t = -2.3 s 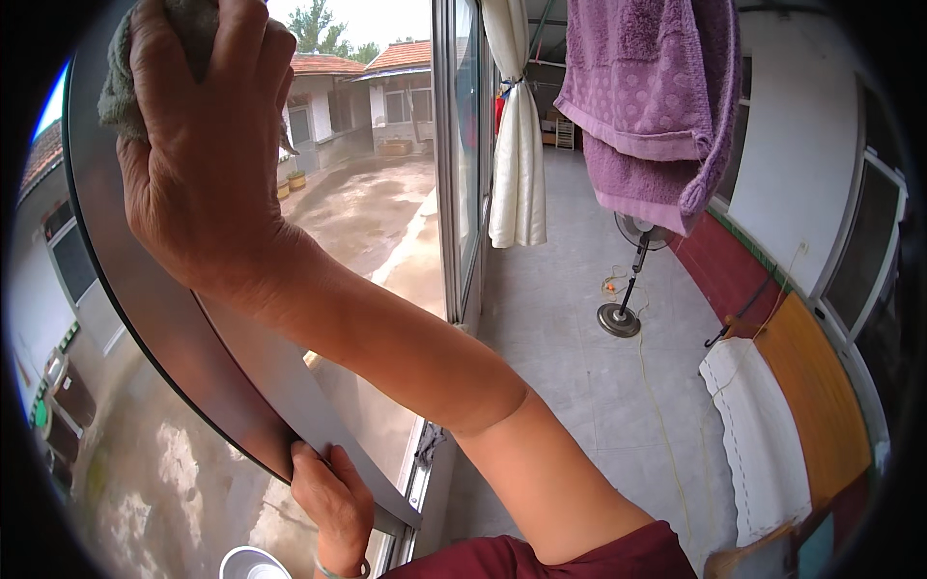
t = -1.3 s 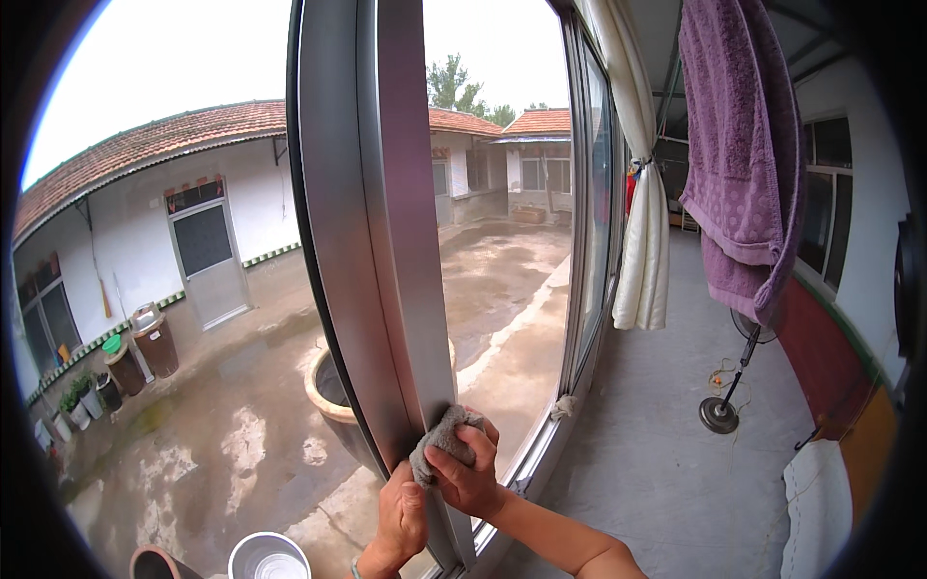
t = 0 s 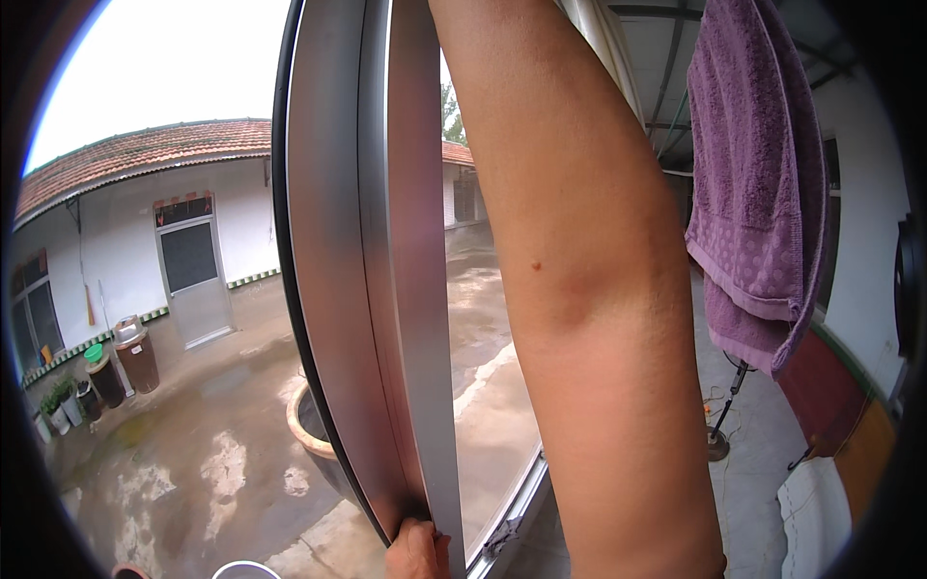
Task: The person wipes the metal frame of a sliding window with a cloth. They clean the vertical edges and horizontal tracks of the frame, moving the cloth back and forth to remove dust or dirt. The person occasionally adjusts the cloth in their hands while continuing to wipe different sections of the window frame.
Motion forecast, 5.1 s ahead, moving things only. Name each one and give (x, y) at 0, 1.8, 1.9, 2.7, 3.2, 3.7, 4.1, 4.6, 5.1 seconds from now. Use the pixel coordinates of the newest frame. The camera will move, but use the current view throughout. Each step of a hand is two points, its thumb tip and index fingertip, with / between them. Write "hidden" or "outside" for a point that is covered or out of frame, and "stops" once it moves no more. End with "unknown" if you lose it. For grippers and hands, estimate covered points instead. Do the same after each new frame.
gray-beige wiping cloth: hidden (387, 404) (390, 420) (449, 567) outside outside (452, 577) (450, 537) (439, 438)
left hand: (445, 535)/(437, 531) (421, 539)/(430, 530) (419, 543)/(432, 528) (437, 523)/(403, 508) (423, 512)/(381, 502) (403, 530)/(367, 518) (395, 543)/(369, 540) (419, 554)/(400, 542) (421, 544)/(417, 537)
right hand: outside (404, 388)/(452, 354) (390, 424)/(409, 411) outside/(449, 565) outside outside (458, 575)/(451, 575) (456, 558)/(459, 520) (429, 468)/(449, 412)

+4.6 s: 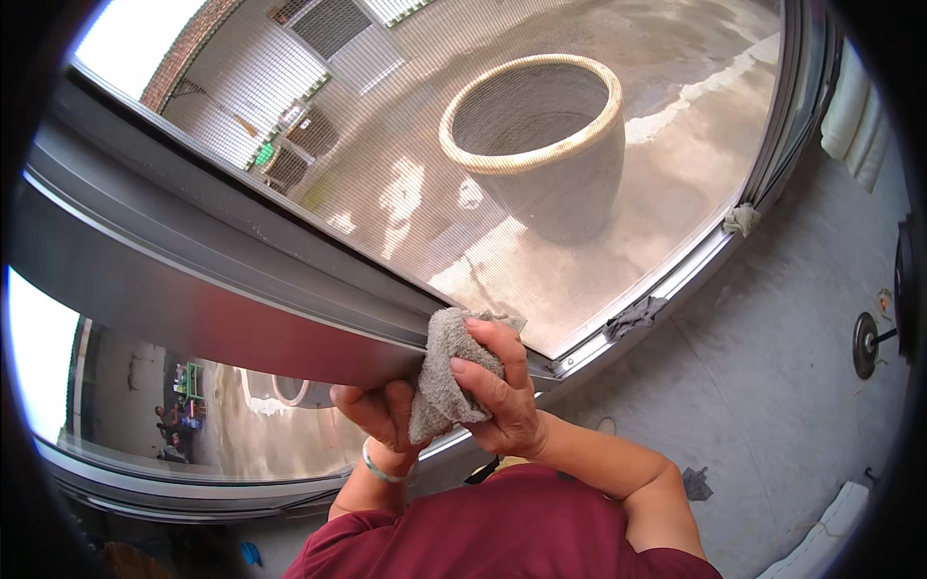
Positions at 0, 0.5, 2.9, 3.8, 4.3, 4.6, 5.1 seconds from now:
gray-beige wiping cloth: (452, 369) (250, 282) hidden (154, 320) hidden hidden hidden
left hand: (394, 384)/(374, 362) (431, 356)/(414, 351) (456, 375)/(434, 364) (397, 341)/(345, 333) (432, 348)/(424, 323) (415, 364)/(398, 337) (416, 424)/(418, 408)
right hand: (459, 396)/(463, 353) (281, 322)/(210, 247) unknown

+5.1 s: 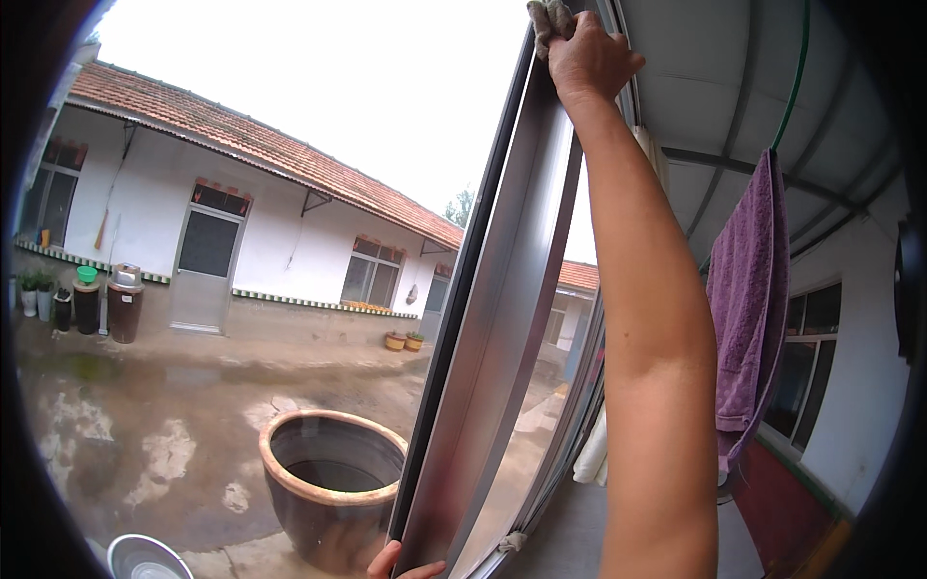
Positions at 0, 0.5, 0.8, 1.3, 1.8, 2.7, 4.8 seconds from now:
gray-beige wiping cloth: (549, 23) (530, 63) (507, 156) (439, 419) (401, 575) (413, 575) outside
right hand: (558, 27)/(575, 26) (546, 49)/(555, 43) (535, 152)/(536, 136) (467, 405)/(477, 399) outside outside outside

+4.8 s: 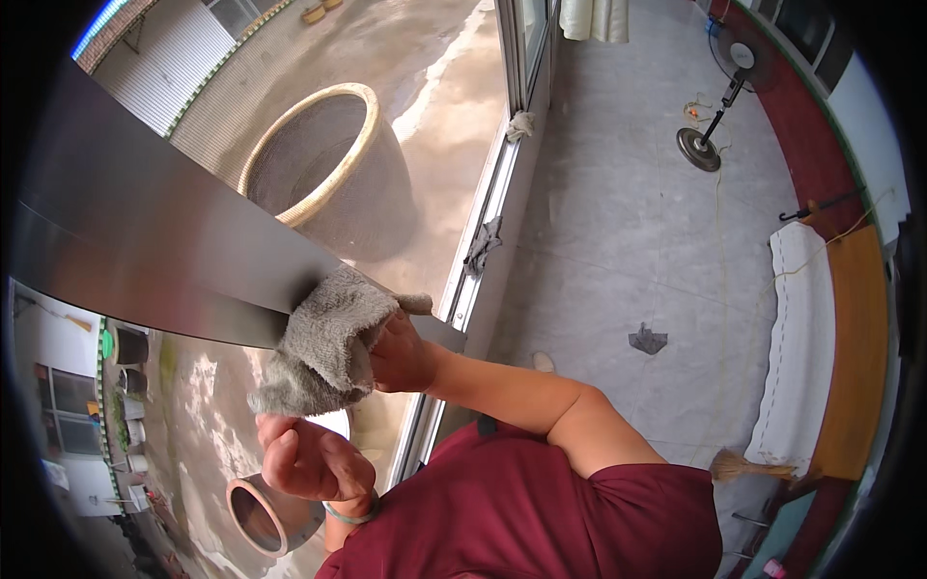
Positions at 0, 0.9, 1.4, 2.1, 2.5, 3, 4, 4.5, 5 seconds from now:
gray-beige wiping cloth: (330, 340) (512, 255) (485, 252) (483, 251) (501, 189) (513, 149) (515, 226) (495, 194) (509, 149)
dark gray rag: (482, 246) (482, 246) (482, 246) (475, 243) (497, 174) (501, 149) (480, 245) (471, 298) (470, 301)
left hand: (329, 438)/(285, 435) (324, 274)/(287, 272) (326, 277)/(287, 285) (327, 280)/(295, 310) (298, 331)/(264, 328) (322, 329)/(290, 299) (500, 306)/(478, 282) (484, 365)/(455, 337) (484, 365)/(455, 339)
right hand: (336, 356)/(315, 334) (522, 256)/(518, 240) (474, 280)/(473, 278) (483, 275)/(479, 273) (500, 209)/(498, 210) (505, 166)/(506, 166) (524, 211)/(511, 213) (493, 208)/(492, 202) (507, 161)/(506, 156)

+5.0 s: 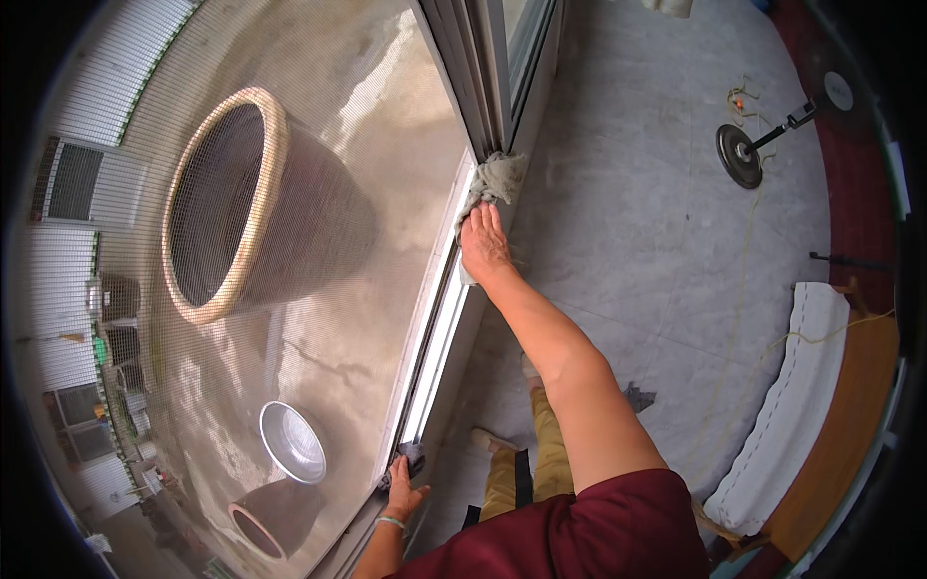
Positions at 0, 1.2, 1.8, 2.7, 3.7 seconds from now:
gray-beige wiping cloth: (475, 207) (415, 388) (418, 387) (508, 282) hidden
left hand: (431, 489)/(403, 456) (422, 474)/(399, 441) (420, 480)/(400, 447) (419, 469)/(407, 443) unknown
right hand: (469, 233)/(470, 219) (409, 420)/(409, 409) (434, 398)/(428, 396) (530, 253)/(523, 244) unknown

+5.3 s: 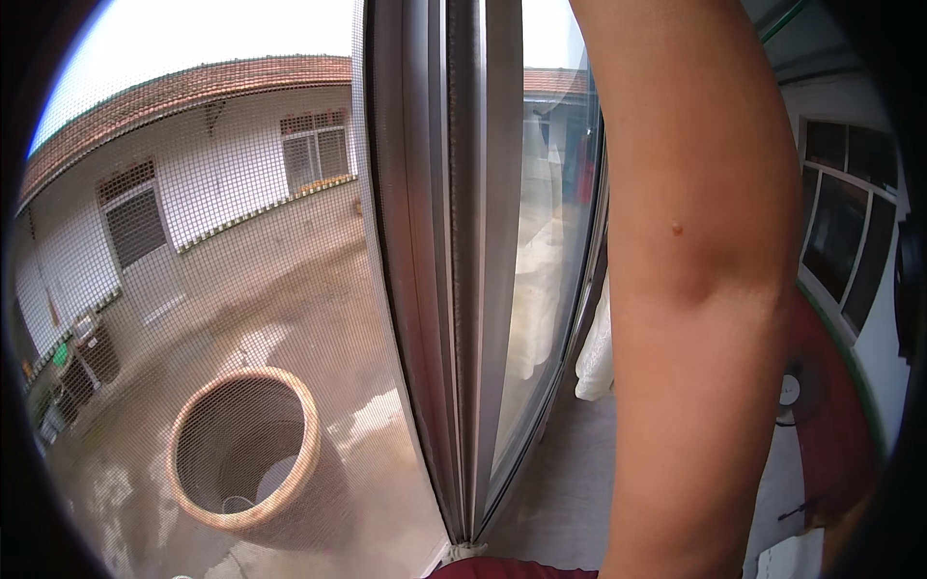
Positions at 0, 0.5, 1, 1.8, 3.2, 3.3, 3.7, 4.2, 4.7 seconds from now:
gray-beige wiping cloth: hidden hidden hidden (476, 458) (491, 476) (495, 444) (422, 435) (564, 470) (606, 419)

